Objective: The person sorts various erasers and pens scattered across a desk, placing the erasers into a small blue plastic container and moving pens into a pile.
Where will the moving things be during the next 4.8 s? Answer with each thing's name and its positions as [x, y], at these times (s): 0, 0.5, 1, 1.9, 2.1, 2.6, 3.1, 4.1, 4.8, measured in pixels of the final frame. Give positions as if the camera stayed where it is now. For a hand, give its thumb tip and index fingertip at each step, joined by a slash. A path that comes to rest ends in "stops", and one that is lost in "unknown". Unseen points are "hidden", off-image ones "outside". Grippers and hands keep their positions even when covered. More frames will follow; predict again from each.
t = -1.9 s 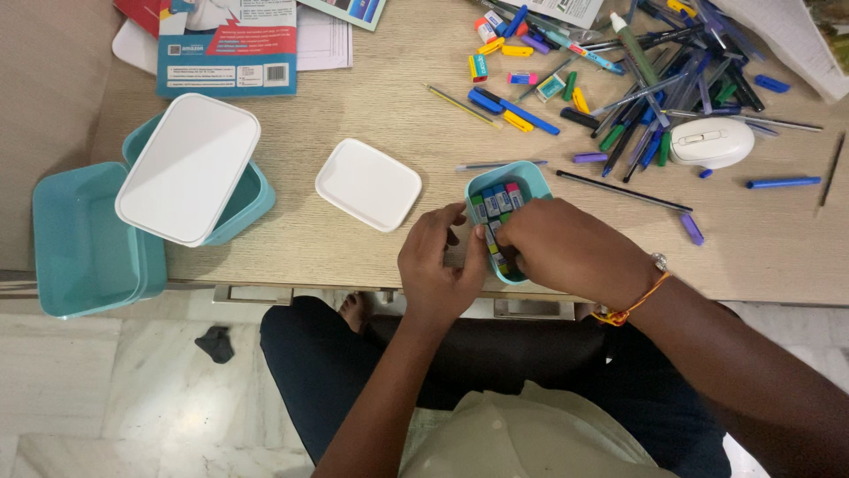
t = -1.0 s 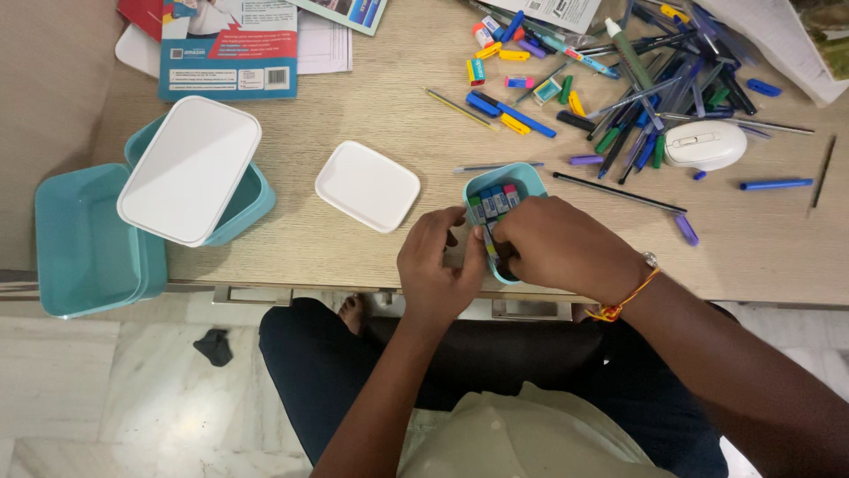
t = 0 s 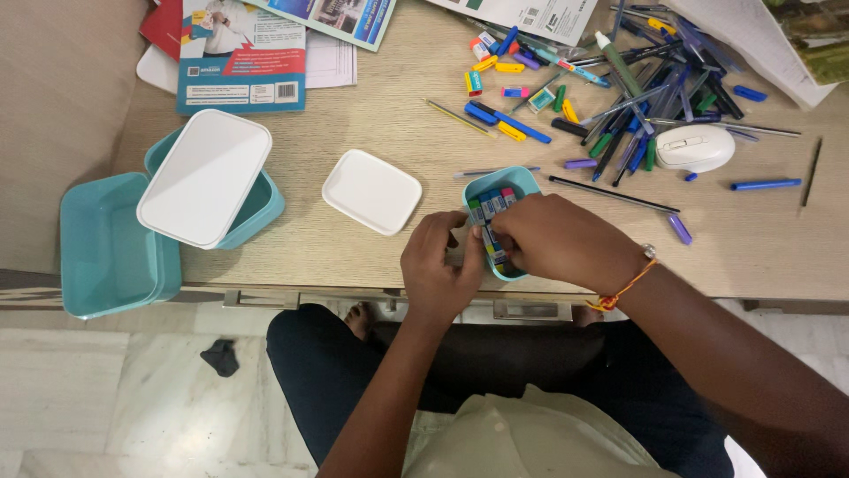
eraser with pink end: [515, 92] [515, 92] [515, 92] [515, 92] [514, 86] [513, 77] [517, 168] [524, 241] [521, 247]
right hand: [516, 256]/[514, 250] [515, 259]/[513, 252] [513, 256]/[513, 249] [523, 95]/[523, 78] [519, 98]/[514, 81] [510, 92]/[506, 71] [517, 190]/[506, 161] [532, 249]/[514, 239] [524, 240]/[521, 240]

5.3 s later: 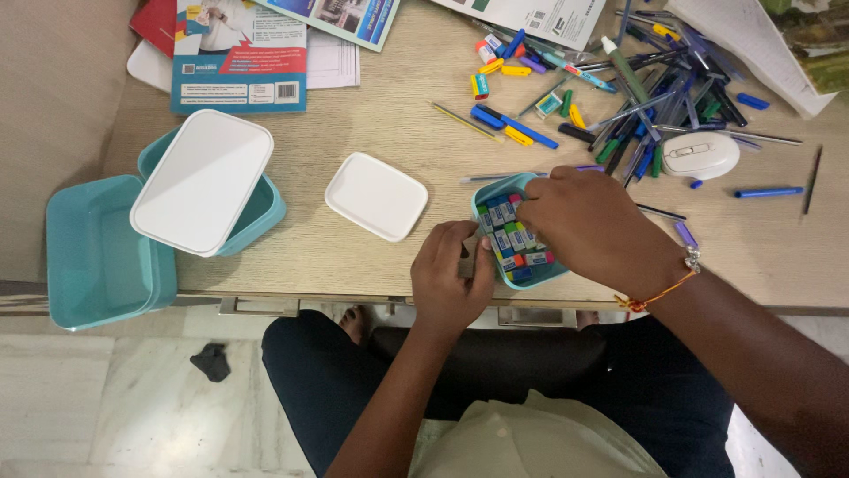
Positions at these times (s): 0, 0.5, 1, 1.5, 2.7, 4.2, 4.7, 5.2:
eraser with orange end: [486, 52] [486, 52] [486, 52] [486, 52] [486, 52] [492, 46] [496, 34] [519, 100]
left hand: [485, 237]/[476, 226] [484, 238]/[477, 226] [481, 238]/[479, 226] [486, 233]/[481, 218] [464, 207]/[455, 184] [489, 56]/[495, 33] [501, 39]/[501, 24] [538, 122]/[530, 78]
right hand: [541, 237]/[537, 228] [541, 247]/[533, 230] [556, 202]/[569, 204] [567, 219]/[562, 212] [548, 213]/[555, 209] [557, 201]/[561, 203] stops

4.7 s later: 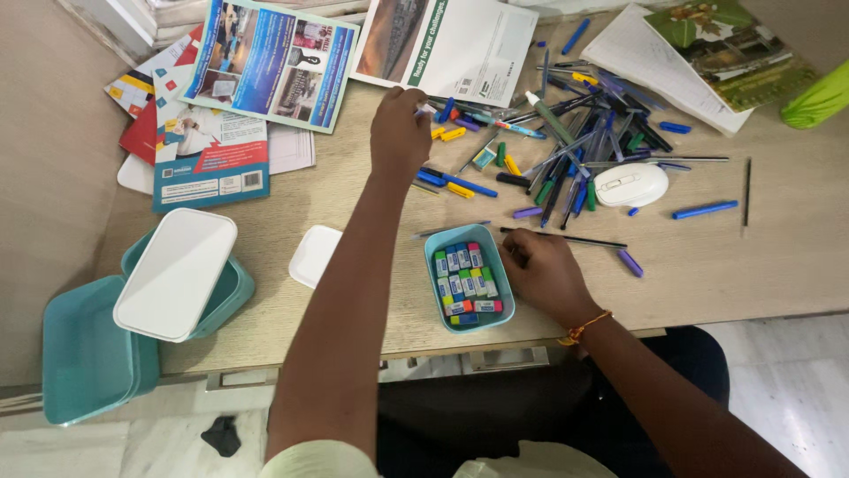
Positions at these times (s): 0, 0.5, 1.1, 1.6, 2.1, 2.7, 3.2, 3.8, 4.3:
eraser with orange end: [423, 112] [434, 171] [455, 228] [471, 270] [477, 264] stops
left hand: [426, 116]/[424, 104] [450, 188]/[436, 153] [465, 280]/[464, 274] [465, 283]/[464, 266] [468, 272]/[475, 256] [462, 270]/[466, 268] [466, 271]/[468, 269] [462, 265]/[470, 268] [458, 269]/[470, 271]

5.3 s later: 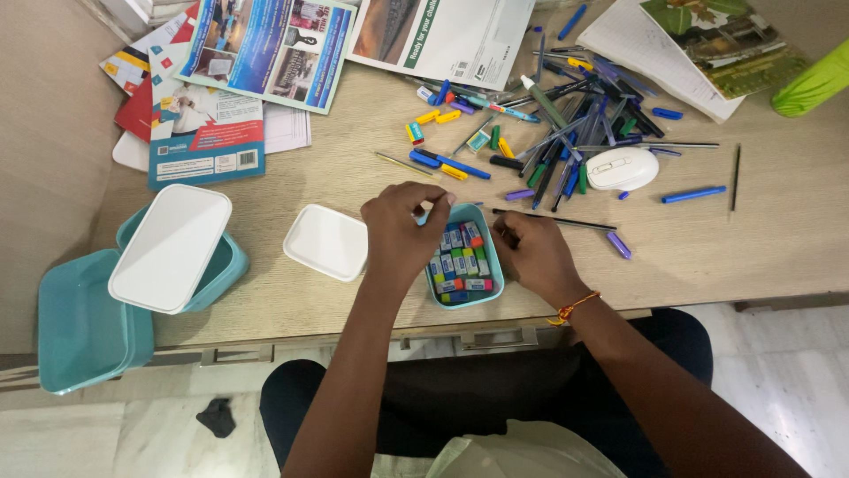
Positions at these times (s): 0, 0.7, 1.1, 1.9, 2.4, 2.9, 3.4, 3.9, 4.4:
eraser with blue end: [427, 96] [428, 91] [429, 89] [424, 115] [411, 267] [455, 280] [459, 251] hidden hidden
left hand: [451, 198]/[448, 197] [430, 115]/[432, 102] [423, 123]/[429, 108] [430, 122]/[425, 104] [423, 267]/[414, 256] [467, 279]/[459, 263] [413, 257]/[409, 239] [426, 272]/[426, 247] [426, 273]/[426, 246]
right hand: [486, 236]/[495, 238] [489, 235]/[496, 234] [489, 235]/[496, 236] [489, 234]/[499, 235] [509, 225]/[514, 228] [473, 310]/[459, 278] [463, 265]/[452, 236] [449, 264]/[439, 238] [448, 260]/[437, 236]

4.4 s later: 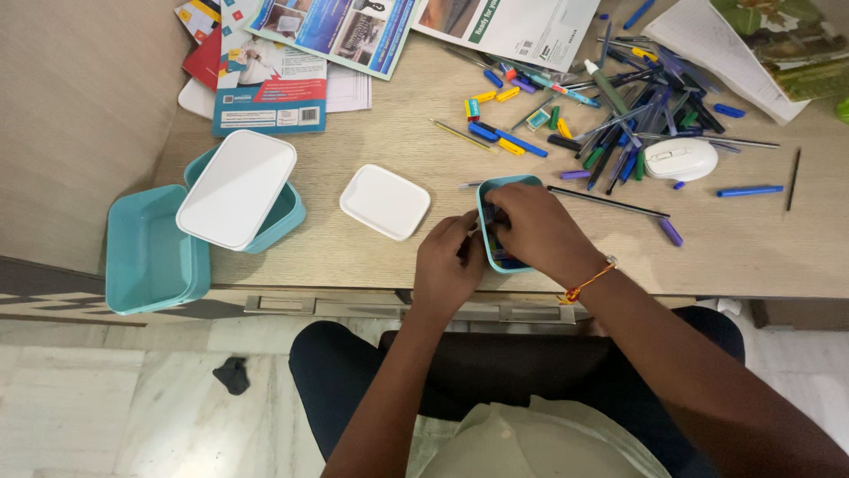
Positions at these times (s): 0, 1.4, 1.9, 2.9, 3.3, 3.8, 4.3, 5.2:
right hand: [498, 228]/[490, 203] [523, 224]/[527, 209] [509, 215]/[521, 211] [508, 228]/[495, 209] [514, 227]/[517, 211] [513, 227]/[507, 212] [513, 222]/[499, 207] [499, 233]/[500, 208]

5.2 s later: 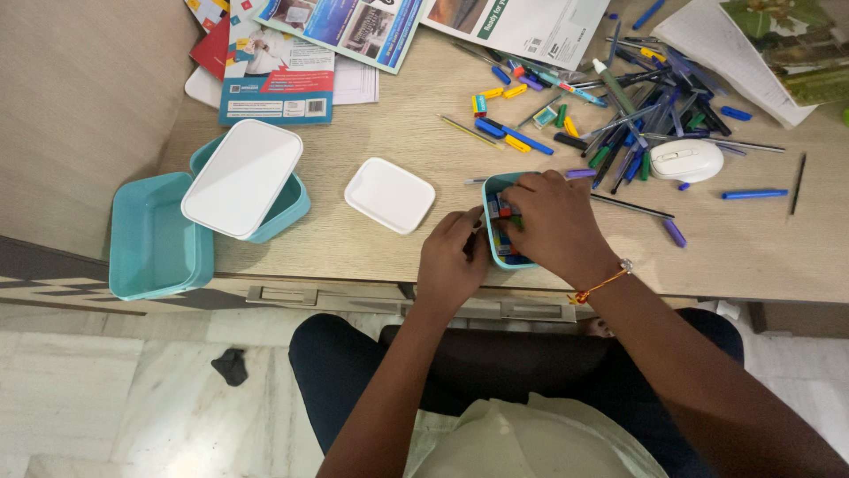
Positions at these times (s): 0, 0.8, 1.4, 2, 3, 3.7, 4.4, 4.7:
white brochure with green stripe: [515, 21] [515, 21] [515, 21] outside outside [311, 50] [323, 51] [323, 51]
left hand: [482, 235]/[482, 208] [481, 234]/[483, 206] [472, 217]/[472, 203] stops
right hand: [507, 229]/[508, 204] [507, 228]/[506, 205] [525, 147]/[531, 133] [541, 66]/[555, 52] outside [412, 95]/[397, 94] [549, 75]/[546, 54] [537, 72]/[529, 67]

